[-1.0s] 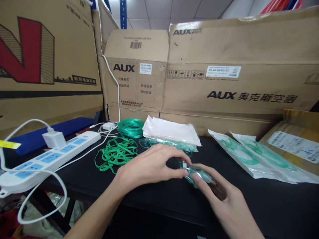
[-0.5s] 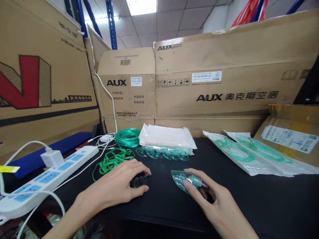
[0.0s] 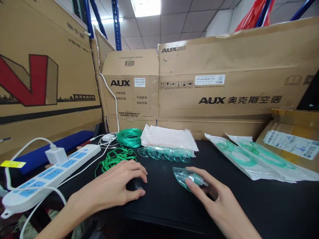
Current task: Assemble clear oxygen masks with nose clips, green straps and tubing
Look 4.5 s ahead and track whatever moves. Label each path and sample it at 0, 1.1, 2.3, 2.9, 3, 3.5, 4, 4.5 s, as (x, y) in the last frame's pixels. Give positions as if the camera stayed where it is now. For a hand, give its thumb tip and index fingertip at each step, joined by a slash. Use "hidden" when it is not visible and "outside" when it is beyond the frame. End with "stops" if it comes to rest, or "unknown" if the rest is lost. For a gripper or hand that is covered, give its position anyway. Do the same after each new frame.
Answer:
clear green oxygen mask: (187, 178) (185, 154) (189, 157) stops
white and clear plastic pouch: (240, 157) (240, 157) (223, 136) (178, 131) (179, 131) (188, 131) (196, 136) (184, 140)
clear green oxygen mask: (225, 146) hidden hidden (166, 121) (167, 119) (176, 117) (192, 125) (193, 143)
coiled green tubing: (238, 155) (238, 155) (222, 137) (174, 127) (174, 127) (182, 125) (198, 139) (203, 152)
green elastic strap: hidden hidden hidden (163, 120) (164, 119) (174, 114) (188, 124) (191, 144)
left hand: (143, 192)/(145, 185) (180, 153)/(179, 147) (203, 141)/(200, 143) (173, 122)/(175, 125) (174, 122)/(176, 126) (189, 127)/(186, 128) (180, 115)/(181, 121) (157, 120)/(157, 124)
right hand: (187, 179)/(185, 173) (193, 154)/(188, 148) (230, 125)/(224, 127) (222, 145)/(214, 146) (214, 146)/(211, 147) (218, 145)/(220, 145) (212, 153)/(218, 148) (224, 149)/(227, 155)

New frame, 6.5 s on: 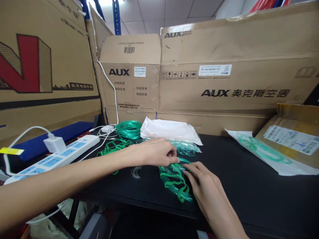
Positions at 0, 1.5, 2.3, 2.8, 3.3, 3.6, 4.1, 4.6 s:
clear green oxygen mask: (172, 170) (176, 174) (166, 168) (163, 170) (161, 172) stops
coiled green tubing: (179, 181) (187, 192) (200, 180) (203, 182) (203, 179) (209, 148) (140, 110) (125, 125)
green elastic strap: (177, 184) (186, 196) (185, 187) (181, 193) stops
left hand: (180, 161)/(174, 161) (184, 164)/(174, 173) (182, 156)/(173, 157) (213, 171)/(219, 170) (215, 161)/(211, 159) (203, 126)/(202, 127) (135, 102)/(135, 105) (122, 117)/(120, 116)
right hand: (186, 167)/(179, 168) (192, 166)/(185, 171) (224, 166)/(219, 167) (220, 171)/(221, 178) (225, 163)/(222, 164) (228, 158)/(215, 155) (213, 162)/(210, 153) (209, 163)/(205, 155)

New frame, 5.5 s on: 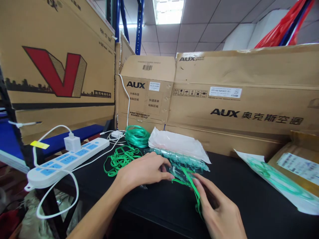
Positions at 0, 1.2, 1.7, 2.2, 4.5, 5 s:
clear green oxygen mask: (180, 174) (201, 192) (208, 194) (206, 193) hidden (202, 192)
green elastic strap: (193, 188) (192, 203) (193, 202) (194, 198) (128, 154) hidden
left hand: (175, 178)/(172, 171) (196, 180)/(206, 181) (203, 182)/(199, 180) (201, 194)/(199, 192) (139, 131)/(139, 135) (181, 164)/(174, 175)
right hand: (195, 181)/(190, 177) (200, 183)/(190, 175) (207, 180)/(199, 169) (205, 186)/(196, 176) unknown

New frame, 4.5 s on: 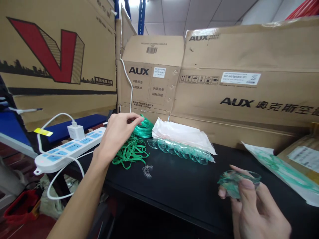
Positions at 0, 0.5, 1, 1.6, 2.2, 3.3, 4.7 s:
clear green oxygen mask: hidden (208, 183) (206, 180) (206, 181) (209, 182) (208, 186) (201, 181)
metal nose clip: hidden (203, 179) (197, 175) (201, 173) (207, 176) (208, 177) (151, 171)
left hand: (143, 120)/(143, 124) (188, 155)/(180, 166) (197, 170)/(198, 175) (205, 170)/(206, 180) (208, 173)/(203, 166) (213, 184)/(215, 172) (162, 181)/(163, 169)

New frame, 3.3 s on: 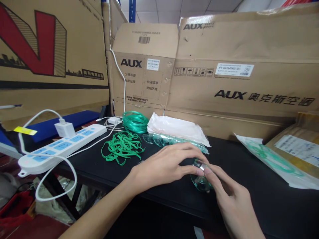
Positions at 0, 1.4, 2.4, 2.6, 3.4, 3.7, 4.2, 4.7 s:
clear green oxygen mask: (202, 177) (194, 172) (203, 144) (201, 146) (207, 151) stops
metal nose clip: (202, 168) (147, 166) hidden hidden hidden hidden hidden hidden
white and clear plastic pouch: (274, 161) (274, 161) (274, 161) (274, 161) (274, 161) (280, 158) (245, 106) (198, 107)
coiled green tubing: (273, 159) (273, 159) (273, 159) (273, 159) hidden hidden (243, 112) (186, 114)
clear green oxygen mask: (256, 148) (256, 148) hidden hidden hidden hidden hidden (173, 106)
left hand: (207, 174)/(209, 163) (157, 175)/(159, 162) (195, 145)/(195, 139) (194, 145)/(193, 140) (195, 145)/(195, 138) (202, 147)/(201, 139) (244, 123)/(217, 119) (173, 109)/(172, 113)
right hand: (202, 167)/(195, 163) (196, 170)/(195, 165) (213, 143)/(211, 140) (211, 147)/(206, 143) (227, 139)/(225, 137) (247, 146)/(248, 143) (264, 111)/(252, 104) (231, 144)/(219, 144)

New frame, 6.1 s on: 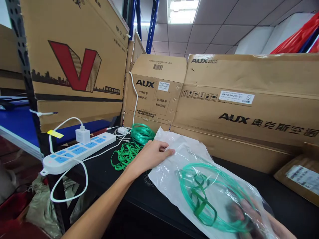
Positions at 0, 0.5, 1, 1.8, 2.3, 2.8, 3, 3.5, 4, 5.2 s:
white and clear plastic pouch: (204, 186) (183, 135) (188, 146) stops
coiled green tubing: hidden (271, 200) (242, 195) (202, 203) (202, 204) (202, 206) (201, 204) (207, 201) (214, 204) (237, 157)
clear green oxygen mask: hidden (239, 171) (212, 174) (183, 184) (184, 190) (187, 190) (186, 190) (178, 184) (176, 189) (182, 192)
green elastic strap: hidden (234, 173) (212, 195) (190, 202) (192, 204) (192, 207) (191, 206) (192, 202) (189, 203) (189, 203)
left hand: (175, 151)/(163, 159) (164, 122)/(161, 121) (176, 145)/(175, 142) (197, 147)/(195, 143) (207, 181)/(196, 186) (209, 192)/(204, 207) (203, 191)/(201, 203) (189, 183)/(179, 183) (202, 182)/(198, 179) (225, 141)/(227, 144)

